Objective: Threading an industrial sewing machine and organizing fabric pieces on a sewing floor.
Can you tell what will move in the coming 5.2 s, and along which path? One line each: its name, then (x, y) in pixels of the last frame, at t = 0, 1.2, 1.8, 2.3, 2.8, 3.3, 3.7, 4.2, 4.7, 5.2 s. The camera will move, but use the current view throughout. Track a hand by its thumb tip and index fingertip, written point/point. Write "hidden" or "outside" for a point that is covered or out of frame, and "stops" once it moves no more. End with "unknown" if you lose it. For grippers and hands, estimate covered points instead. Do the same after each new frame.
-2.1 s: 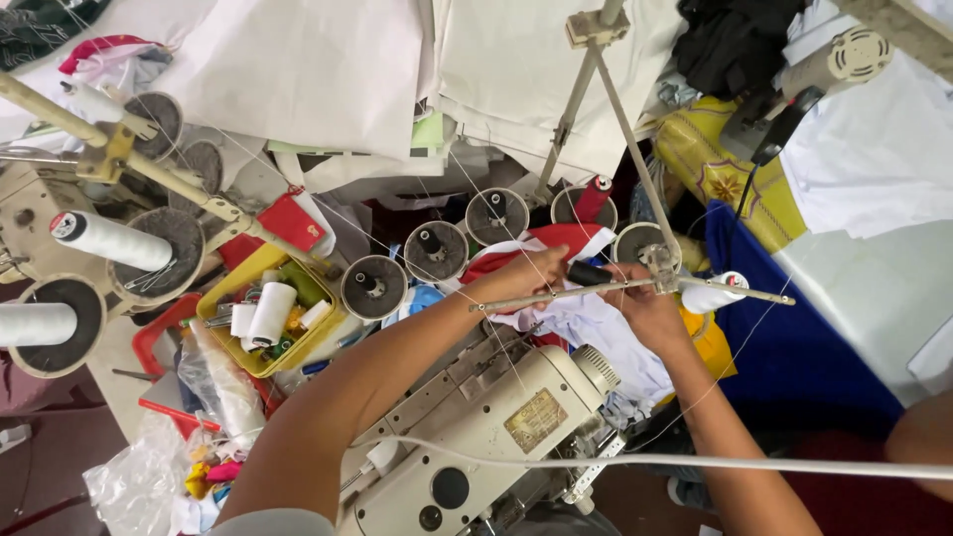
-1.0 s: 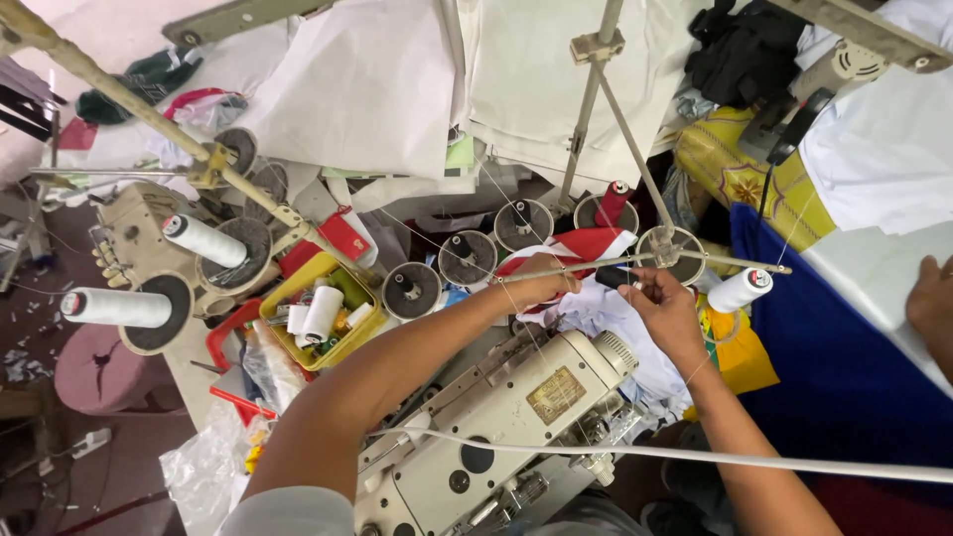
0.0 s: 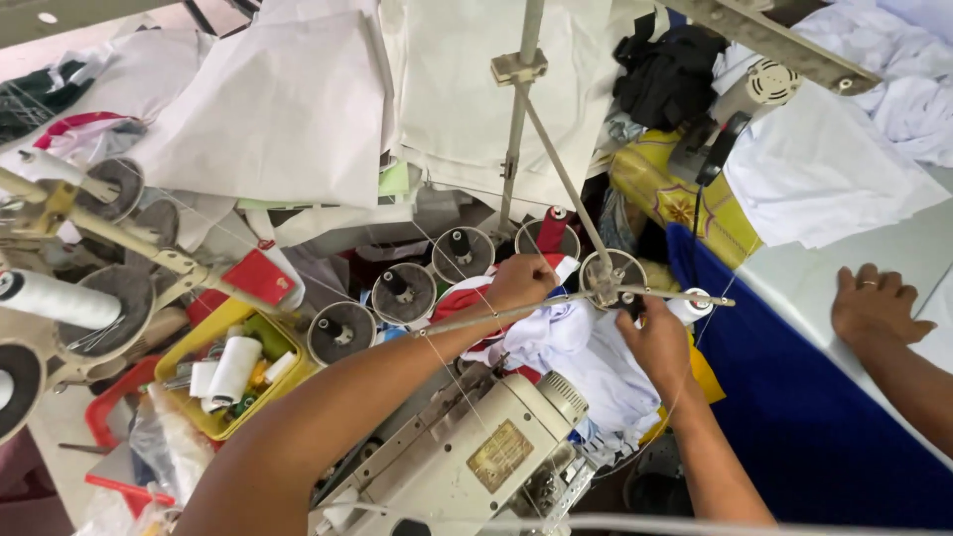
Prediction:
black thread cone: (631, 305) (623, 258) (631, 277) (629, 265) stops
left hand: (556, 279)/(556, 280) (538, 261)/(536, 263) (564, 278)/(552, 283) (571, 292)/(570, 298) (599, 278)/(595, 280) (637, 224)/(638, 157) (712, 246)/(738, 167) (696, 224)/(714, 231) (614, 248)/(618, 254) (597, 285)/(601, 286)
right hand: (617, 314)/(629, 289) (615, 263)/(627, 248) (635, 277)/(638, 248) (661, 285)/(656, 261) (614, 294)/(608, 280) (650, 290)/(646, 287) (648, 286)/(645, 289) (659, 286)/(659, 284) (628, 267)/(628, 263) (615, 273)/(611, 275)

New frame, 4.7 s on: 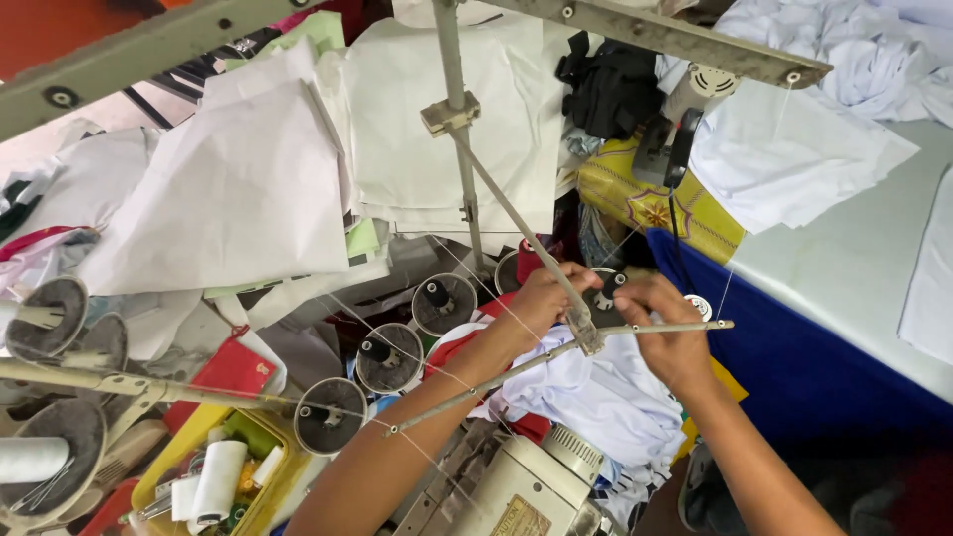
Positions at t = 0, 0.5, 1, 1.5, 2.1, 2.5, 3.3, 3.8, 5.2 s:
left hand: (595, 277)/(602, 282) (587, 318)/(591, 317) (563, 328)/(566, 328) (583, 305)/(595, 346) (604, 259)/(602, 261) (618, 260)/(614, 254) (607, 310)/(601, 315) (612, 302)/(611, 294) (586, 272)/(581, 281)
right hand: (614, 298)/(613, 294) (602, 306)/(599, 308) (609, 319)/(608, 320) (609, 325)/(609, 328) (614, 281)/(611, 277) (628, 284)/(621, 281) (633, 318)/(623, 301) (624, 340)/(653, 280) (639, 325)/(663, 292)

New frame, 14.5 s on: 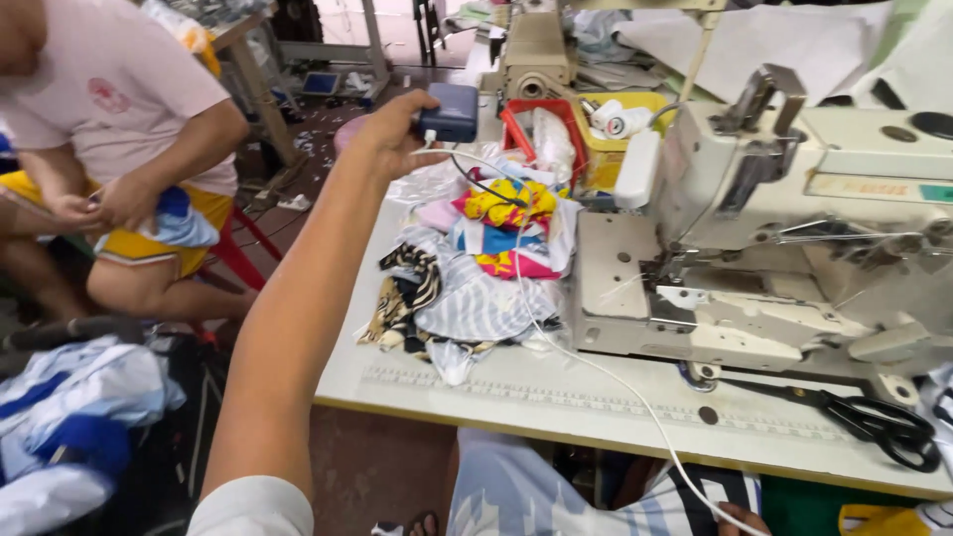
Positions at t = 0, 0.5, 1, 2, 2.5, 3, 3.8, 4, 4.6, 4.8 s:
dark blue power bank with white cable: (447, 112) (479, 273) (578, 459) (615, 483) (615, 483) (616, 482) (657, 512) outside outside outside
left hand: (436, 102)/(431, 108) (463, 281)/(471, 269) (563, 462)/(569, 455) (602, 465)/(591, 496) (604, 464)/(590, 492) (604, 465)/(592, 493) (651, 493)/(636, 519) (698, 522)/outside outside outside

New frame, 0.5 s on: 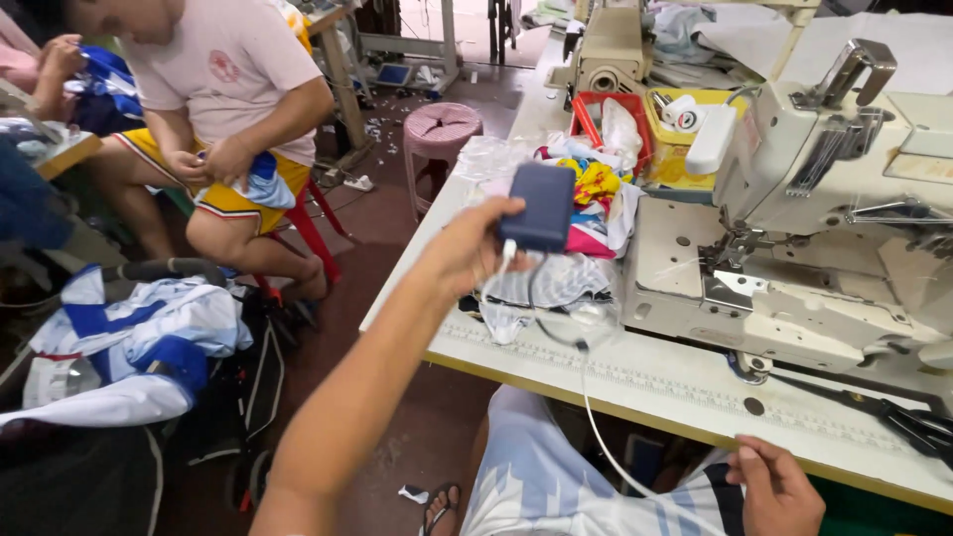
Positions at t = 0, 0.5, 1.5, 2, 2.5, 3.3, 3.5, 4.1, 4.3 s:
dark blue power bank with white cable: (538, 205) (609, 379) (641, 412) (642, 413) (643, 412) (679, 439) (724, 469) outside outside
left hand: (523, 208)/(530, 206) (596, 375)/(601, 379) (631, 389)/(617, 422) (634, 389)/(617, 420) (633, 390)/(619, 421) (675, 415)/(658, 447) (718, 449)/(698, 475) (806, 500)/outside (750, 535)/outside
right hand: (748, 448)/(740, 438) (630, 419)/(648, 364) (647, 434)/(655, 390) (655, 436)/(652, 389) (655, 437)/(652, 390) (685, 463)/(688, 419) (718, 498)/(737, 451) outside outside

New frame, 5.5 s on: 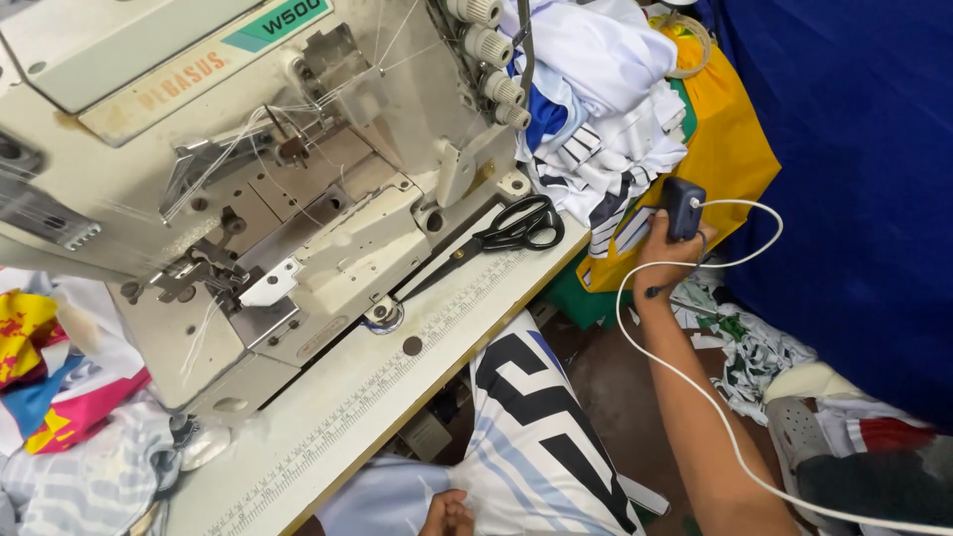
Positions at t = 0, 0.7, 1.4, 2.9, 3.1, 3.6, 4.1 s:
dark blue power bank with white cable: (682, 208) (676, 211) (682, 192) (664, 205) stops
left hand: (464, 517)/(465, 498) (471, 520)/(472, 503) (468, 524)/(467, 506) (470, 535)/(464, 514) outside/(460, 519) outside outside
right hand: (665, 211)/(685, 223) (663, 215)/(685, 229) (667, 198)/(690, 212) (670, 220)/(684, 204) (668, 230)/(694, 204) (625, 438)/(614, 424) (471, 494)/(453, 485)

